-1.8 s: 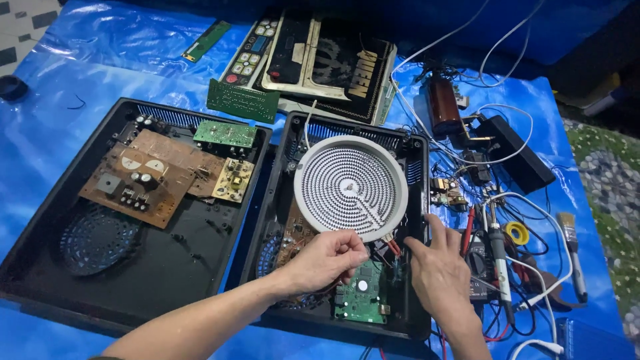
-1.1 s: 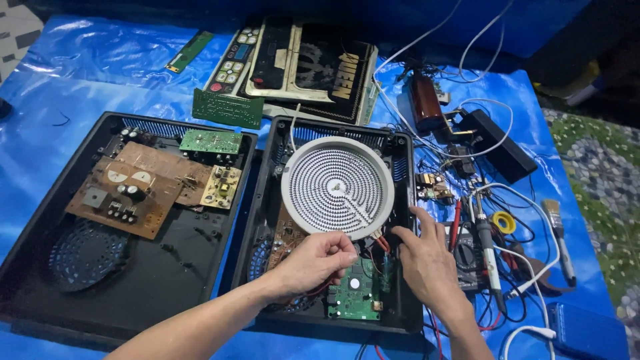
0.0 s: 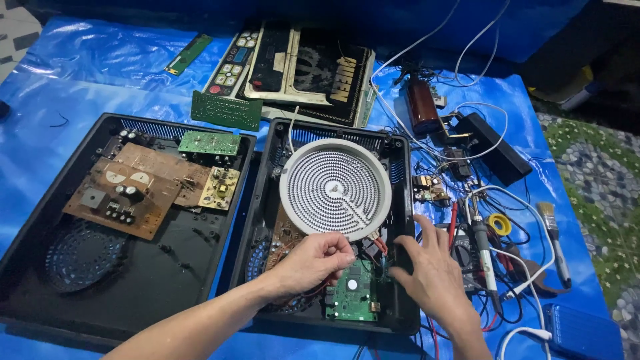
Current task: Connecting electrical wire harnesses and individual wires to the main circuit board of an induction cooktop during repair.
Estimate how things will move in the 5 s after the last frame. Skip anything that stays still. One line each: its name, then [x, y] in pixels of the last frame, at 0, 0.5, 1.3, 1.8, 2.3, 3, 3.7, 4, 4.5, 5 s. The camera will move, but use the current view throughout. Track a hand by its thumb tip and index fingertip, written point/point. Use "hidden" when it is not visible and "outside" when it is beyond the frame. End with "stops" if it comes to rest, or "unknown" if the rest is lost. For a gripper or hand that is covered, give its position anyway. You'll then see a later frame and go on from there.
left hand: [351, 257]/[349, 263] [351, 257]/[349, 263] [351, 257]/[349, 263] [353, 258]/[348, 265] [355, 263]/[360, 264] [367, 264]/[363, 267] [363, 268]/[361, 273] [362, 273]/[362, 270] [362, 270]/[364, 264] [360, 265]/[362, 275]
right hand: [391, 271]/[397, 244] [392, 280]/[395, 247] [393, 280]/[399, 253] [372, 255]/[379, 252] [372, 262]/[376, 257] [375, 265]/[377, 262] [368, 267]/[366, 261] [369, 267]/[366, 262] [371, 267]/[367, 266] [365, 273]/[365, 267]

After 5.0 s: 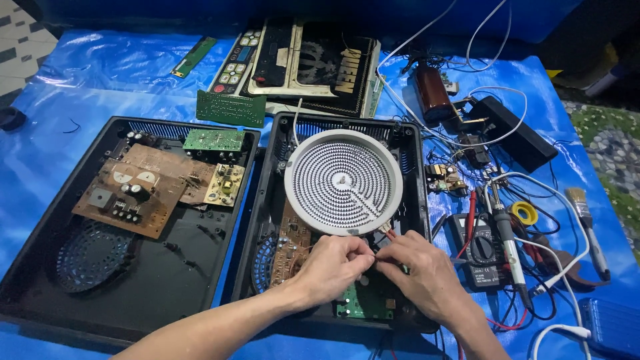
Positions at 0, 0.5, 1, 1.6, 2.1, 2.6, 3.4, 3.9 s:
left hand: [372, 256]/[374, 267] [370, 255]/[371, 264] [370, 255]/[373, 263] [368, 254]/[371, 262] [370, 255]/[373, 262] [370, 253]/[375, 260] [370, 255]/[373, 254] [371, 257]/[376, 254]
right hand: [377, 266]/[378, 259] [378, 258]/[378, 258] [382, 253]/[377, 255] [376, 259]/[377, 252] [396, 251]/[390, 249] [420, 294]/[419, 301] [386, 257]/[390, 258] [383, 259]/[378, 254]

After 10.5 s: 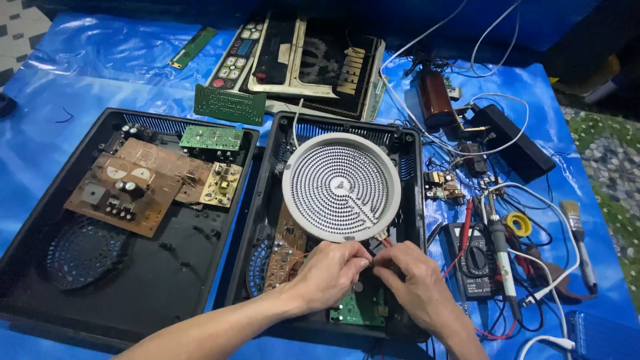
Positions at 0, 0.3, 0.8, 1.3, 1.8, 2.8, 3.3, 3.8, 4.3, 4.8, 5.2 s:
left hand: [367, 259]/[368, 270] [366, 257]/[368, 271] [364, 258]/[366, 269] [366, 257]/[367, 269] [368, 261]/[372, 256] [370, 265]/[362, 273] [364, 271]/[364, 274] [359, 267]/[362, 276] [367, 268]/[368, 273] [367, 271]/[368, 271] [356, 267]/[355, 275]
right hand: [376, 271]/[375, 266] [376, 267]/[376, 266] [371, 274]/[373, 262] [372, 268]/[374, 263] [377, 268]/[375, 268] [377, 270]/[374, 278] [375, 278]/[374, 280] [370, 270]/[373, 274] [379, 273]/[372, 272] [376, 279]/[375, 282] [371, 268]/[379, 279]

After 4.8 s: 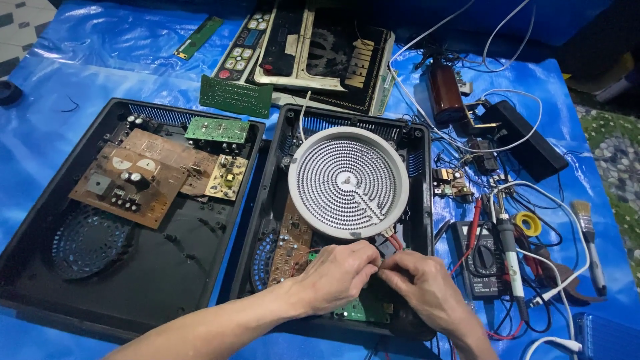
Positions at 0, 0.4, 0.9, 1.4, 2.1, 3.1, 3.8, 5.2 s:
thin black wire: [381, 266] [373, 261] [371, 259] [374, 258] [371, 257] [368, 259] [375, 264] [372, 269]
left hand: [373, 267]/[373, 267] [362, 263]/[360, 271] [360, 260]/[363, 270] [367, 258]/[367, 267] [362, 260]/[360, 272] [365, 265]/[360, 271] [374, 266]/[368, 269] [368, 275]/[361, 281]
right hand: [382, 275]/[380, 278] [376, 264]/[385, 275] [368, 262]/[376, 273] [375, 264]/[379, 270] [374, 264]/[372, 262] [374, 263]/[370, 262] [380, 271]/[376, 270] [375, 273]/[374, 274]

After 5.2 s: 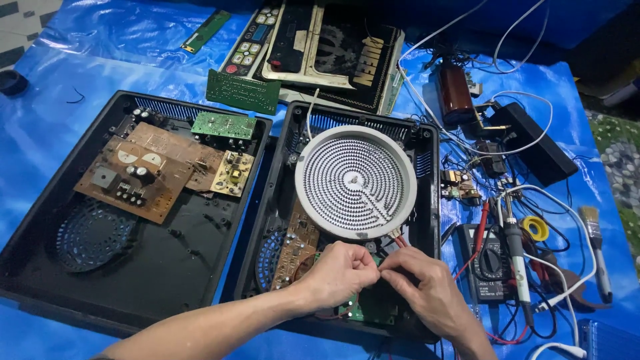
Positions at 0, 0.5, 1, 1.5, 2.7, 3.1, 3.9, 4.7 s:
left hand: [375, 276]/[368, 281] [371, 266]/[373, 273] [379, 262]/[376, 265] [380, 264]/[374, 268] [374, 270]/[373, 281] [377, 266]/[374, 275] [370, 265]/[365, 274] [379, 260]/[377, 273]
right hand: [382, 273]/[381, 275] [382, 269]/[384, 271] [390, 266]/[385, 266] [388, 267]/[386, 267] [383, 275]/[383, 276] [383, 273]/[382, 271] [382, 271]/[381, 275] [385, 272]/[384, 263]

